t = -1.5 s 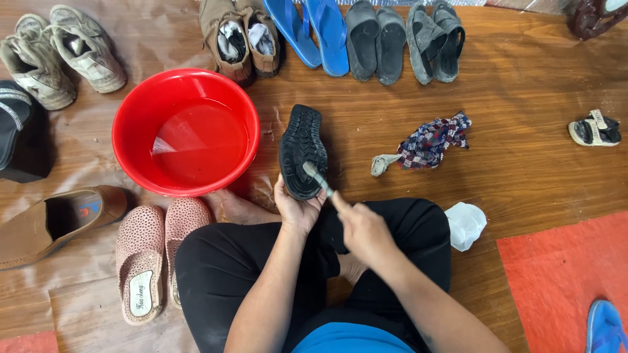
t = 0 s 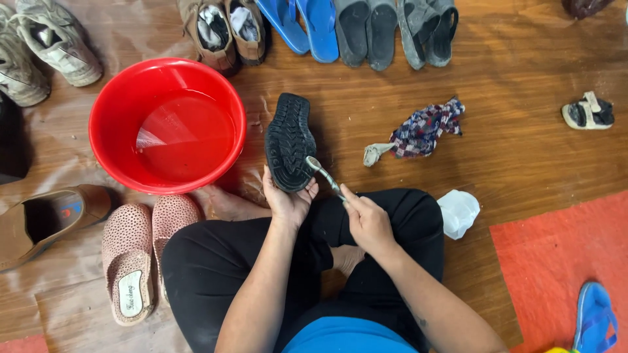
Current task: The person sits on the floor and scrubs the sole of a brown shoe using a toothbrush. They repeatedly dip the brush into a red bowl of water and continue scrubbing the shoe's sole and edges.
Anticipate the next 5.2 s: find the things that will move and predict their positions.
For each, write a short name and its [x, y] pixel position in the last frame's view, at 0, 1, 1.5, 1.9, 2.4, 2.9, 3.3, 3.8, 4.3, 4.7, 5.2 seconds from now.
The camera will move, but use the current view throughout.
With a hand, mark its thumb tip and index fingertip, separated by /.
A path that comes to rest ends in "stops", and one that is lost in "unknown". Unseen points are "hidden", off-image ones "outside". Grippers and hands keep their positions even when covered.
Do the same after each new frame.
brown loafer with black sole: [290, 142] [287, 145] [274, 139] [287, 145] [273, 142] [271, 150] [275, 147] stops
toothbrush: [329, 179] [336, 179] [298, 179] [315, 160] [283, 164] [303, 148] [288, 147] [305, 144] [275, 151] [298, 144] [304, 143]
left hand: [266, 163]/[298, 167] [265, 163]/[294, 166] [241, 145]/[269, 157] [252, 148]/[274, 166] [224, 156]/[225, 154] [223, 154]/[223, 152] [228, 151]/[228, 151] [231, 147]/[228, 144] [230, 148]/[227, 145] stops
right hand: [348, 206]/[341, 187] [353, 200]/[347, 191] [321, 202]/[313, 187] [333, 185]/[327, 169] [303, 184]/[296, 168] [318, 173]/[311, 153] [305, 171]/[298, 151] [320, 170]/[312, 150] [297, 179]/[287, 157] [313, 171]/[308, 152] [319, 169]/[310, 149]

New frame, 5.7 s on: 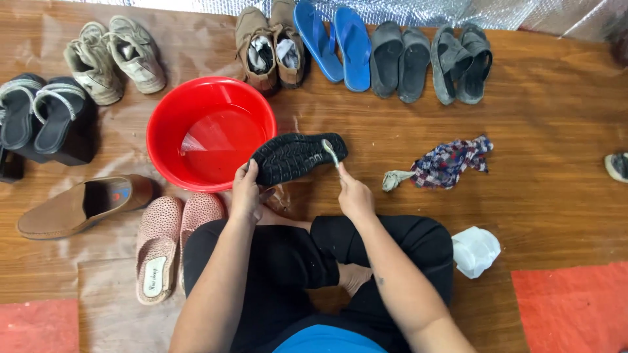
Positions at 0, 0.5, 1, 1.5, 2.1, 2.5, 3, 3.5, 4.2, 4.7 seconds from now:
brown loafer with black sole: [297, 158] [299, 157] [299, 156] [296, 153] [302, 153] [307, 156] stops
toothbrush: [335, 158] [305, 172] [313, 172] [311, 174] [307, 170] [310, 178] [337, 166] [302, 172] [299, 170] [308, 170]
left hand: [252, 159]/[255, 161] [250, 155]/[250, 159] [255, 157]/[254, 160] [252, 160]/[251, 162] [262, 158]/[257, 154] [269, 160]/[265, 152] [266, 160]/[264, 154] stops
right hand: [346, 183]/[340, 163] [323, 197]/[313, 177] [331, 190]/[325, 175] [327, 194]/[321, 180] [325, 192]/[320, 181] [328, 197]/[322, 181] [344, 187]/[343, 176] [324, 193]/[310, 175] [317, 196]/[306, 185] [324, 193]/[318, 174]

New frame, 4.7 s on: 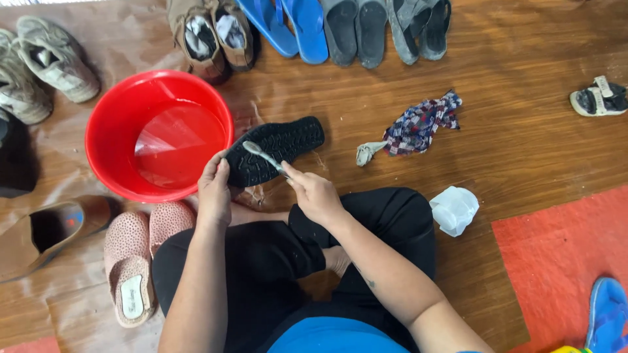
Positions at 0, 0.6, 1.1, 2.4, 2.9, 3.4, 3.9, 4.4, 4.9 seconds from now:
toothbrush: [272, 161] [325, 141] [348, 133] [326, 146] [317, 143] [289, 151] [295, 154] [306, 153] [305, 158]
right hand: [292, 182]/[283, 164] [336, 151]/[335, 147] [359, 145]/[355, 145] [334, 168]/[331, 152] [329, 170]/[321, 155] [305, 179]/[297, 159] [304, 179]/[302, 165] [315, 173]/[311, 158] [317, 176]/[311, 160]

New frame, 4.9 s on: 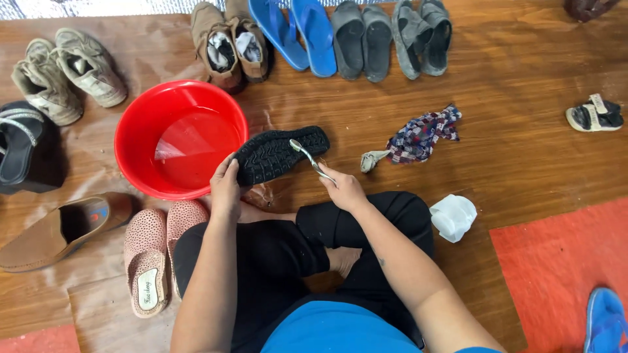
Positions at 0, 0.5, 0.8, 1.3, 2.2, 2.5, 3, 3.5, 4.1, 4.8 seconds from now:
brown loafer with black sole: [281, 154] [280, 158] [284, 162] [289, 166] [282, 157] stops
toothbrush: [313, 162] [315, 170] [312, 184] [333, 161] [285, 169] [311, 148] [291, 160] [283, 163] [315, 141] [278, 165]
left hand: [236, 159]/[234, 151] [236, 164]/[233, 158] [240, 166]/[236, 160] [256, 166]/[249, 158] [243, 166]/[239, 156] stops
right hand: [324, 179]/[319, 165] [326, 186]/[325, 176] [325, 199]/[324, 188] [341, 180]/[342, 178] [302, 190]/[293, 172] [324, 169]/[319, 152] [311, 180]/[300, 159] [305, 183]/[290, 165] [332, 165]/[320, 145] [302, 182]/[289, 168]

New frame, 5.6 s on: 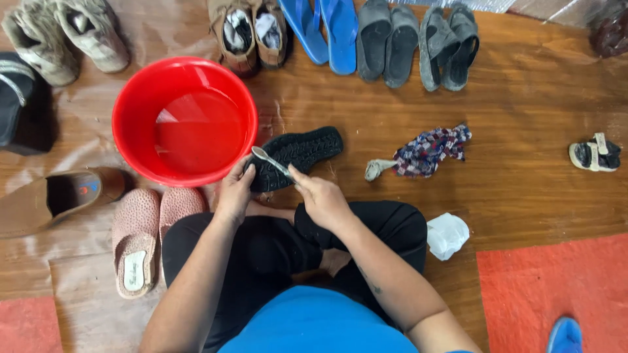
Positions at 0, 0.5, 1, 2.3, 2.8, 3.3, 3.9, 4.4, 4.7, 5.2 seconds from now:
toothbrush: [279, 167] [301, 163] [315, 157] [346, 150] [340, 152] [337, 155] [330, 149] [347, 150] [305, 167] [309, 158]
right hand: [298, 188]/[288, 169] [317, 185]/[310, 166] [329, 181]/[323, 160] [355, 168]/[352, 154] [348, 172]/[344, 155] [350, 180]/[342, 162] [341, 170]/[336, 154] [355, 172]/[351, 158] [327, 189]/[316, 173] [328, 179]/[318, 163]

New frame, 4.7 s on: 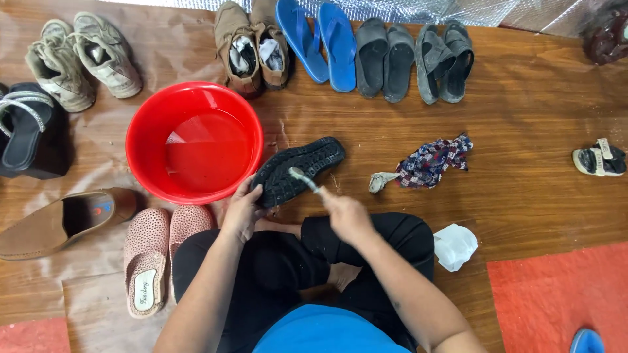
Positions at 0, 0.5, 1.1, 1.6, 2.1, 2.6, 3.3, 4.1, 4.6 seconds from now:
toothbrush: [310, 183] [314, 174] [332, 164] [324, 177] [282, 204] [321, 169] [308, 191] [317, 191] [308, 187]
left hand: [262, 182]/[257, 170] [268, 182]/[262, 170] [265, 179]/[258, 166] [254, 179]/[249, 171] [251, 181]/[249, 178] [254, 177]/[253, 175] [258, 176]/[255, 175] [277, 201]/[271, 176] [282, 201]/[268, 176]
right hand: [332, 204]/[321, 189] [333, 194]/[323, 179] [347, 189]/[339, 172] [337, 198]/[330, 182] [308, 214]/[298, 204] [331, 195]/[328, 180] [320, 215]/[315, 198] [330, 211]/[324, 195] [326, 209]/[320, 194]

